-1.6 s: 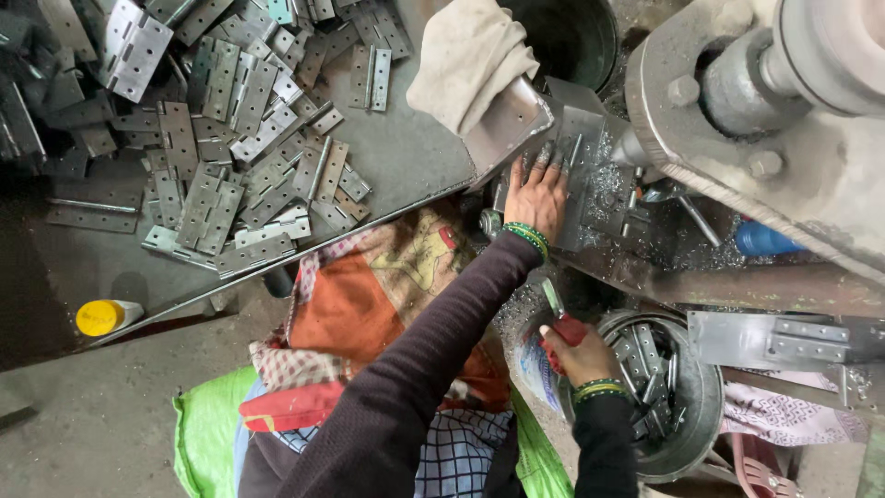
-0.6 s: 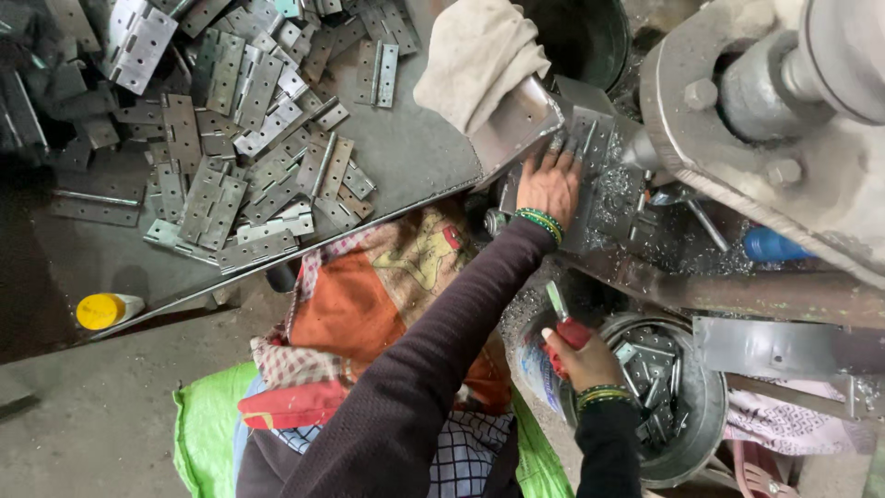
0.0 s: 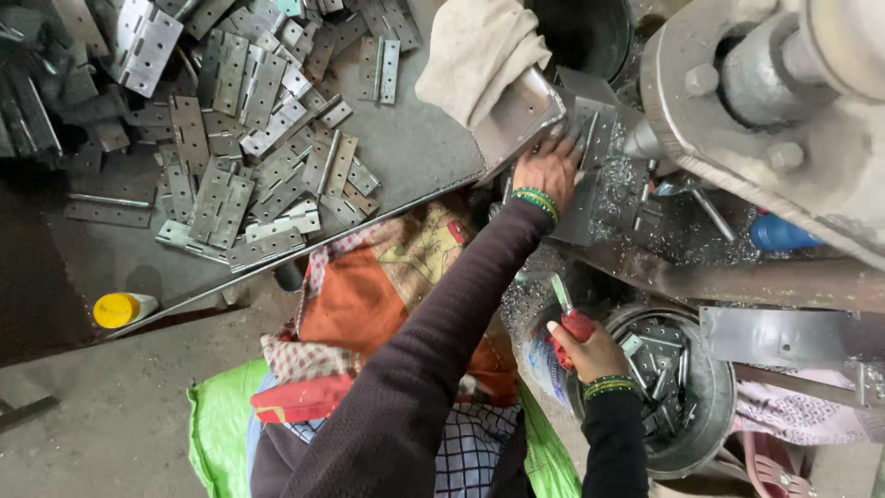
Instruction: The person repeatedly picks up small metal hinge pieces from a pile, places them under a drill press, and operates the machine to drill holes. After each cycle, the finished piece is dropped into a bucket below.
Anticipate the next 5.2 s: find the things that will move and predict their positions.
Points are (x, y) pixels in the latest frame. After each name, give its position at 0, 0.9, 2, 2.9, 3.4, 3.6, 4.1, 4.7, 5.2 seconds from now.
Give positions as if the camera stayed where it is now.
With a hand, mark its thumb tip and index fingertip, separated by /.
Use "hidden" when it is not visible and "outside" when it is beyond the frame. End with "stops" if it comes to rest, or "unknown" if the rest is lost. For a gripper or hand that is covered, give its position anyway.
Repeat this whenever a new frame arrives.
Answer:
metal lever with red handle: (574, 324) (569, 321) (577, 322) (557, 326) (555, 327) (555, 326) (561, 327) (556, 326) (565, 326)
steel hinge: (590, 136) (571, 204) (571, 192) (572, 181) (576, 179) (575, 179) (583, 167) (583, 164) (586, 150)
left hand: (573, 170)/(579, 147) (583, 258)/(590, 222) (567, 236)/(564, 188) (564, 224)/(566, 190) (558, 218)/(566, 183) (556, 220)/(565, 187) (565, 208)/(572, 177) (565, 207)/(569, 178) (560, 196)/(572, 160)
right hand: (551, 329)/(570, 333) (545, 336)/(577, 325) (557, 328)/(583, 327) (536, 324)/(554, 322) (542, 326)/(556, 328) (538, 325)/(552, 324) (538, 324)/(558, 322) (537, 324)/(556, 323) (547, 325)/(567, 324)

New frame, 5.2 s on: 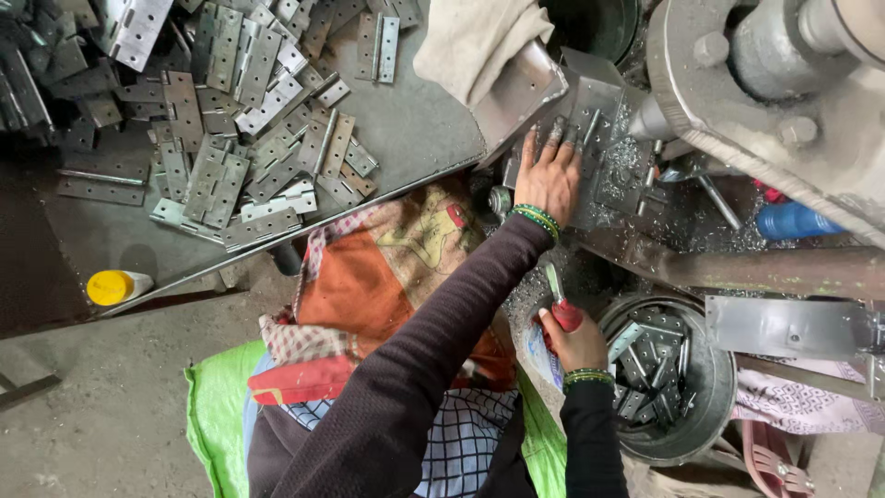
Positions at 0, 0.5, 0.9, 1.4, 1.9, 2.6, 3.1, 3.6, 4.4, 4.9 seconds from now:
steel hinge: (590, 133) (588, 133) (591, 132) (595, 117) (564, 175) hidden hidden hidden hidden hidden
steel hinge with tan leaf: (325, 141) (325, 141) (325, 141) (325, 141) (325, 141) (327, 132) (414, 131) (454, 161) (573, 189) (579, 167)
left hand: (562, 180)/(576, 143) (565, 183)/(572, 152) (564, 185)/(576, 151) (571, 173)/(577, 150) (571, 190)/(571, 164) (326, 126)/(318, 111) (403, 142)/(392, 124) (457, 164)/(439, 158) (561, 218)/(565, 178) (564, 200)/(571, 165)

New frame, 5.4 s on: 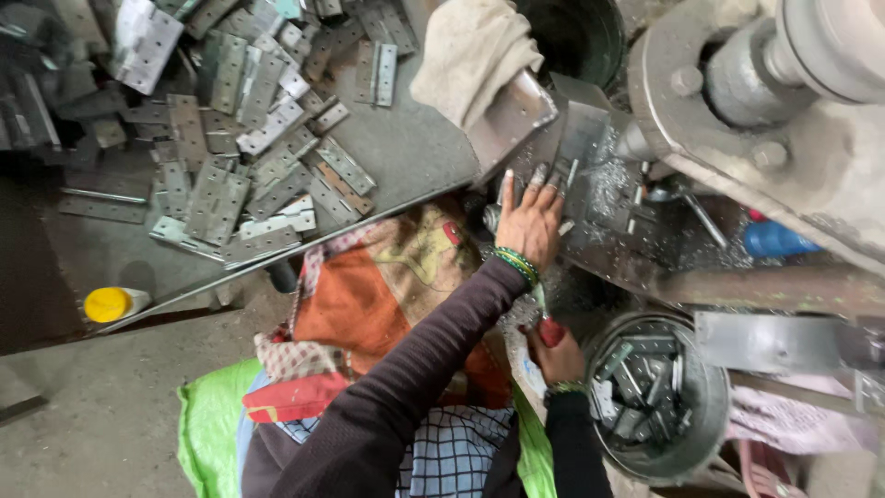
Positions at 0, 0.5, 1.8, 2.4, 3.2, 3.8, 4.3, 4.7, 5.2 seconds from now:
metal lever with red handle: (549, 331) (555, 330) (552, 330) (547, 331) (565, 323) (573, 324) (555, 330) (552, 331) (571, 325)
steel hinge with tan leaf: (568, 184) (571, 170) (580, 150) (586, 139) (579, 230) (571, 202) (568, 187) (569, 186) (575, 171)
left hand: (555, 224)/(558, 193) (556, 209)/(563, 178) (562, 193)/(571, 166) (566, 163)/(575, 143) (564, 246)/(581, 233) (565, 229)/(559, 193) (553, 223)/(560, 194) (545, 228)/(554, 200) (556, 211)/(561, 186)
right hand: (530, 329)/(551, 329) (537, 330)/(560, 328) (532, 330)/(550, 330) (527, 329)/(539, 332) (544, 326)/(556, 332) (549, 324)/(560, 333) (535, 331)/(552, 328) (537, 331)/(554, 334) (549, 330)/(567, 336)

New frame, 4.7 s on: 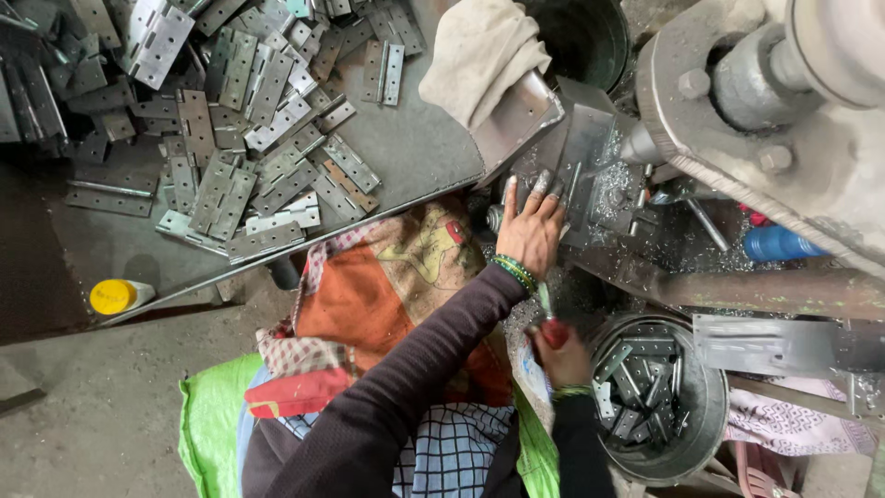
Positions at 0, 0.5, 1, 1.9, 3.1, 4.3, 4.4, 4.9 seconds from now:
metal lever with red handle: (553, 332) (572, 326) (575, 324) (552, 330) (572, 326) (565, 327) stops
steel hinge with tan leaf: (573, 187) (578, 172) (581, 163) (582, 158) (538, 214) hidden hidden hidden
shiny bluish steel hinge: (351, 163) (351, 163) (351, 163) (351, 163) (351, 163) (386, 149) (385, 147) (385, 157)
steel hinge with rusty brown leaf: (343, 191) (343, 191) (343, 191) (343, 191) (343, 191) hidden hidden (349, 126)
left hand: (548, 229)/(557, 201) (559, 212)/(565, 188) (556, 210)/(566, 181) (561, 211)/(565, 181) (534, 236)/(540, 215) (371, 133)/(367, 127) (372, 127)/(367, 122) (354, 121)/(356, 117)

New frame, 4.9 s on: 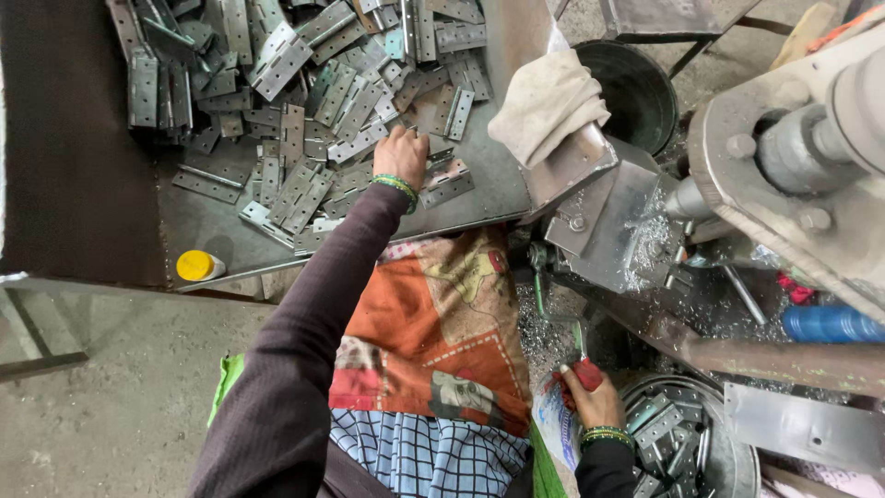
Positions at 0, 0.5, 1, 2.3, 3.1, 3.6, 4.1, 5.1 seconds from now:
steel hinge with rusty brown leaf: (419, 152) (570, 229) (608, 251) (614, 237) (621, 220) (627, 206) (632, 198) (610, 310)
left hand: (422, 149)/(423, 146) (564, 240)/(551, 224) (587, 281)/(603, 247) (589, 278)/(597, 248) (597, 261)/(608, 234) (603, 247)/(612, 222) (606, 234)/(618, 212) (585, 304)/(607, 294)

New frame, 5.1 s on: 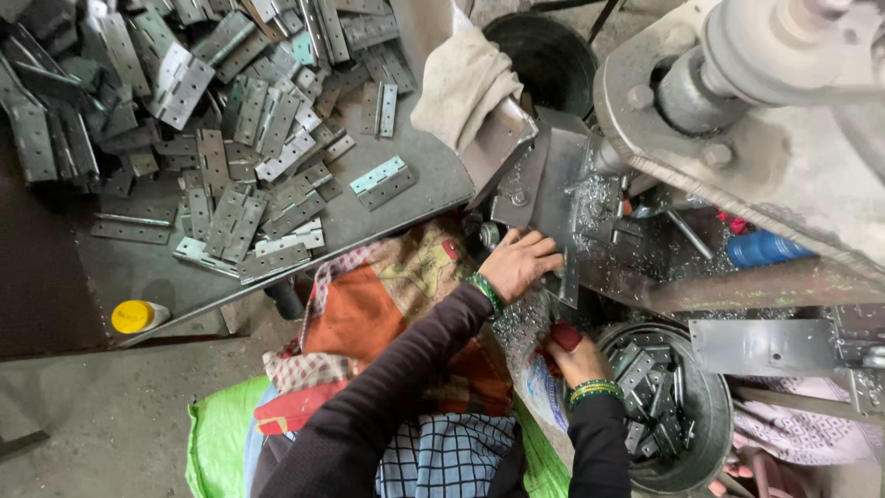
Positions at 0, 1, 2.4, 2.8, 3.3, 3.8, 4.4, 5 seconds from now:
metal lever with red handle: (564, 335) (565, 337) (547, 342) (556, 342) stops
steel hinge with rusty brown leaf: (564, 275) (557, 206) (555, 199) (560, 187) (563, 173) (566, 165) (562, 165) hidden
left hand: (542, 274)/(560, 260) (565, 230)/(548, 197) (543, 237)/(548, 212) (546, 225)/(552, 197) (545, 214)/(552, 187) (549, 206)/(554, 181) (551, 216)/(552, 191) (406, 195)/(397, 170)
right hand: (542, 336)/(553, 341) (544, 340)/(554, 348) (524, 341)/(543, 342) (538, 338)/(551, 347) (545, 343)/(563, 349) (544, 343)/(562, 347) (535, 342)/(547, 345) (537, 337)/(553, 343)

